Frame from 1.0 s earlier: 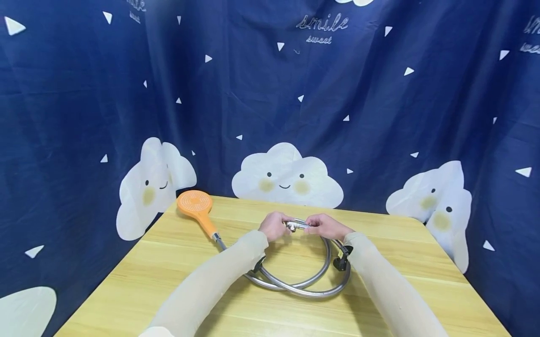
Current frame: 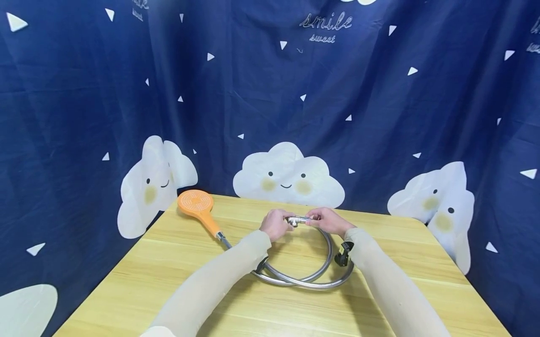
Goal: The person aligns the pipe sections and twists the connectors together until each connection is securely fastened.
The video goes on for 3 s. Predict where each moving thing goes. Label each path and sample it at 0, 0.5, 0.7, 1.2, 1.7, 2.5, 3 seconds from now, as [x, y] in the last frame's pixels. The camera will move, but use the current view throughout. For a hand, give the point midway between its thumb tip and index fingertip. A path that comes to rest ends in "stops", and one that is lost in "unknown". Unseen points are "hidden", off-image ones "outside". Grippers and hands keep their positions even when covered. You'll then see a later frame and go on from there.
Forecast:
right hand: [304, 223] [309, 224] [313, 224] [321, 223] [329, 225] [338, 227] [343, 228]

